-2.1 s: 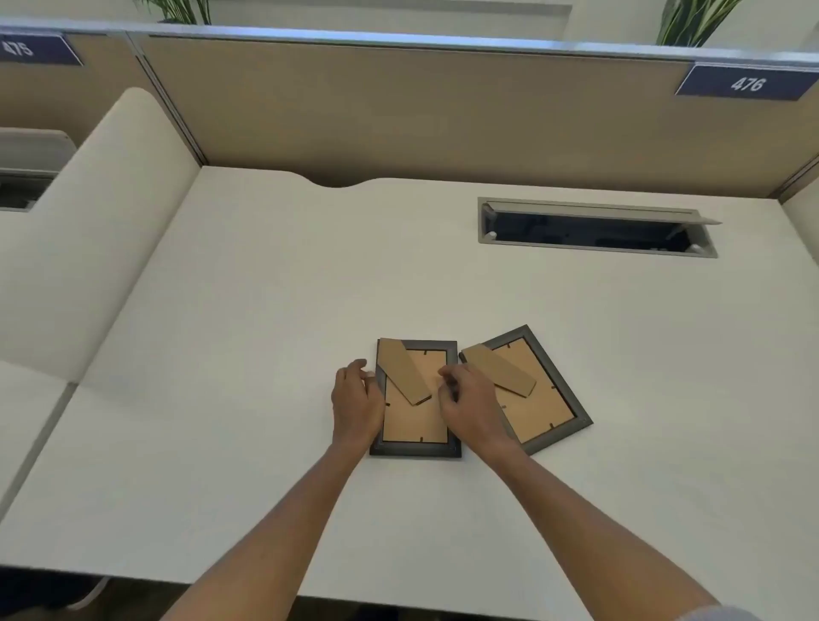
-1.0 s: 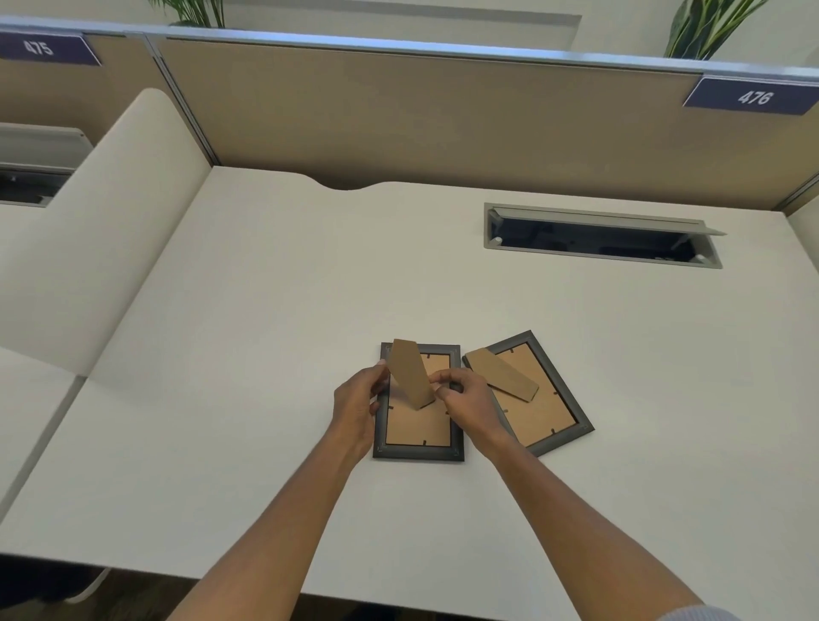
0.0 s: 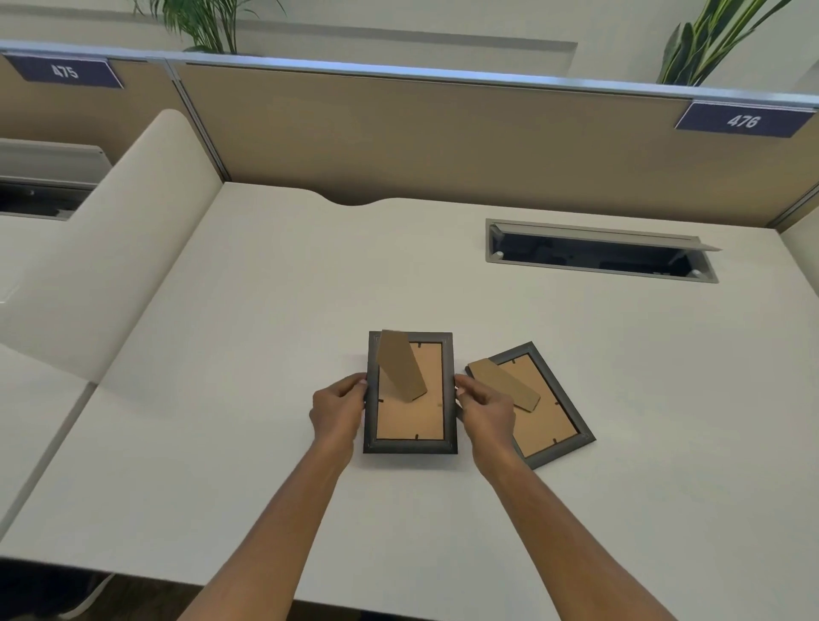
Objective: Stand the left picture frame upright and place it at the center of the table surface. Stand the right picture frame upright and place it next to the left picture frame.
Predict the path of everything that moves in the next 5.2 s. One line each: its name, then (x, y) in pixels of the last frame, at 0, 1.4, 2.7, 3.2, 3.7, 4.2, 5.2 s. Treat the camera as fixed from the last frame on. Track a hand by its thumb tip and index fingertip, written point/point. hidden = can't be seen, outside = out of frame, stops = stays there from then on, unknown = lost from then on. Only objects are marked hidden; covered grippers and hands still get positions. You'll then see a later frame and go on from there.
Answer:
dark picture frame with teal donut print: (411, 392) (384, 339) (375, 347) stops
dark picture frame with yellow emoji print: (531, 407) (531, 407) (524, 406) (523, 404) (510, 403) stops
left hand: (363, 384)/(371, 376) (335, 340)/(342, 357) (440, 409)/(446, 398) (483, 397)/(494, 395) (468, 377)/(460, 362) (467, 393)/(483, 370) (470, 405)/(486, 400)
right hand: (462, 392)/(455, 377) (426, 346)/(428, 338) (550, 375)/(546, 368) (565, 394)/(557, 383) (547, 399)/(539, 385) (527, 398)/(514, 382) (554, 421)/(547, 406)

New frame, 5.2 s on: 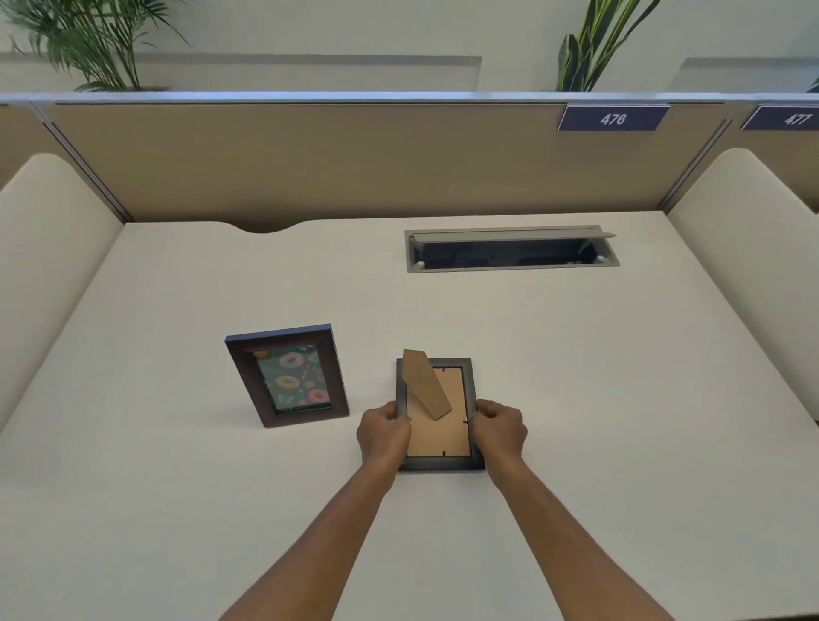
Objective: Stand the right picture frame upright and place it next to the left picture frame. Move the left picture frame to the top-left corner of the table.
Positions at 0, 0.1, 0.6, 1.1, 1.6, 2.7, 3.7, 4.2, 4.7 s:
dark picture frame with teal donut print: (292, 376) (292, 376) (292, 376) (292, 376) (292, 376) (292, 376) (293, 374) (231, 302) (161, 246)
dark picture frame with yellow emoji print: (438, 414) (436, 413) (447, 377) (433, 363) (429, 368) (430, 362) (430, 362) (430, 362) hidden
left hand: (399, 420)/(415, 412) (395, 417)/(412, 409) (395, 388)/(397, 371) (391, 359)/(397, 375) (376, 355)/(406, 368) (351, 404)/(363, 409) (239, 394)/(259, 388) (184, 322)/(200, 329) (122, 266)/(149, 271)
right hand: (483, 421)/(477, 407) (483, 417)/(476, 398) (476, 390)/(476, 374) (471, 366)/(473, 358) (470, 378)/(468, 365) (445, 415)/(441, 422) (342, 387)/(336, 381) (282, 310)/(272, 313) (216, 250)/(209, 258)

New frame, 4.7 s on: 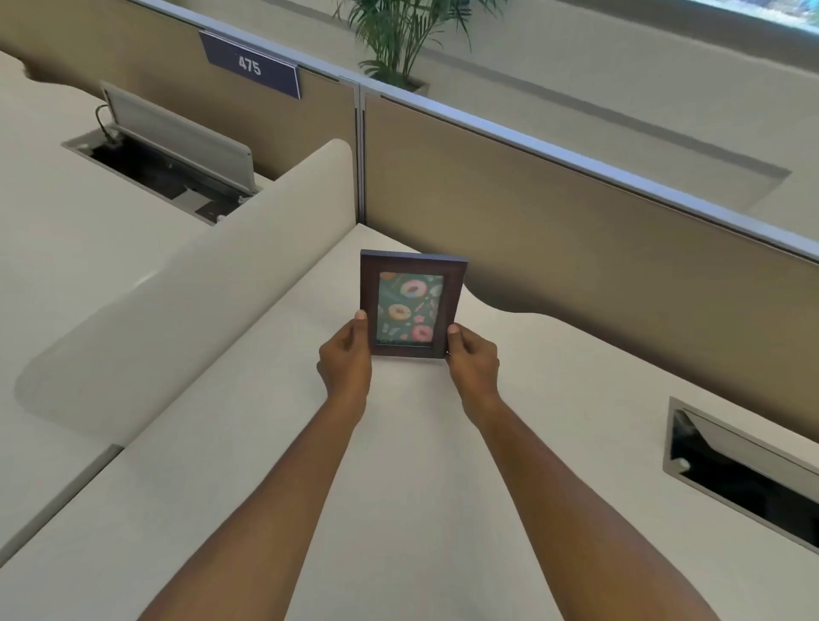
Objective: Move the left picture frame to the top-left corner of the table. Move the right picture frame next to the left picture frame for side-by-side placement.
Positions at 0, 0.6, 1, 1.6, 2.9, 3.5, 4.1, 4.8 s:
dark picture frame with teal donut print: (409, 306) (397, 300) stops
dark picture frame with yellow emoji print: hidden hidden hidden hidden outside outside (620, 476) (509, 316)
left hand: (359, 310)/(382, 328) (347, 314)/(352, 320) (346, 315)/(354, 323) (344, 358)/(352, 372) outside outside (534, 473)/(534, 479) (455, 330)/(461, 346)
right hand: (454, 327)/(438, 328) (440, 333)/(428, 331) (439, 333)/(433, 328) (449, 377)/(441, 373) outside outside (654, 518)/(630, 490) (543, 344)/(531, 337)

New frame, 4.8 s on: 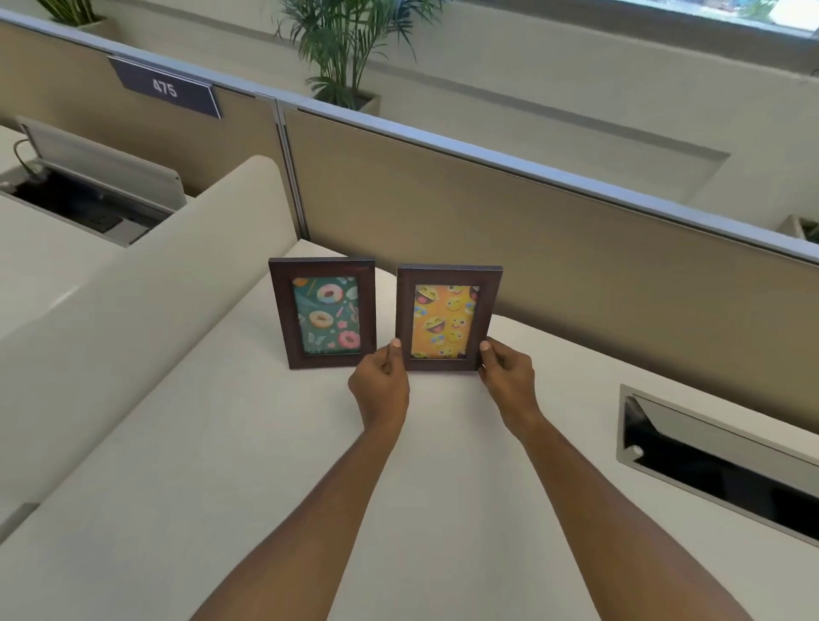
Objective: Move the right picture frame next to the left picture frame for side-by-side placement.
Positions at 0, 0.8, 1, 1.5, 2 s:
dark picture frame with yellow emoji print: (444, 320) (434, 322) (430, 320) stops
left hand: (391, 340)/(402, 355) (382, 354)/(381, 360) (382, 360)/(379, 362) (375, 365)/(376, 365) (377, 370)/(379, 368)
right hand: (484, 345)/(473, 339) (468, 364)/(466, 347) (465, 361)/(460, 346) stops

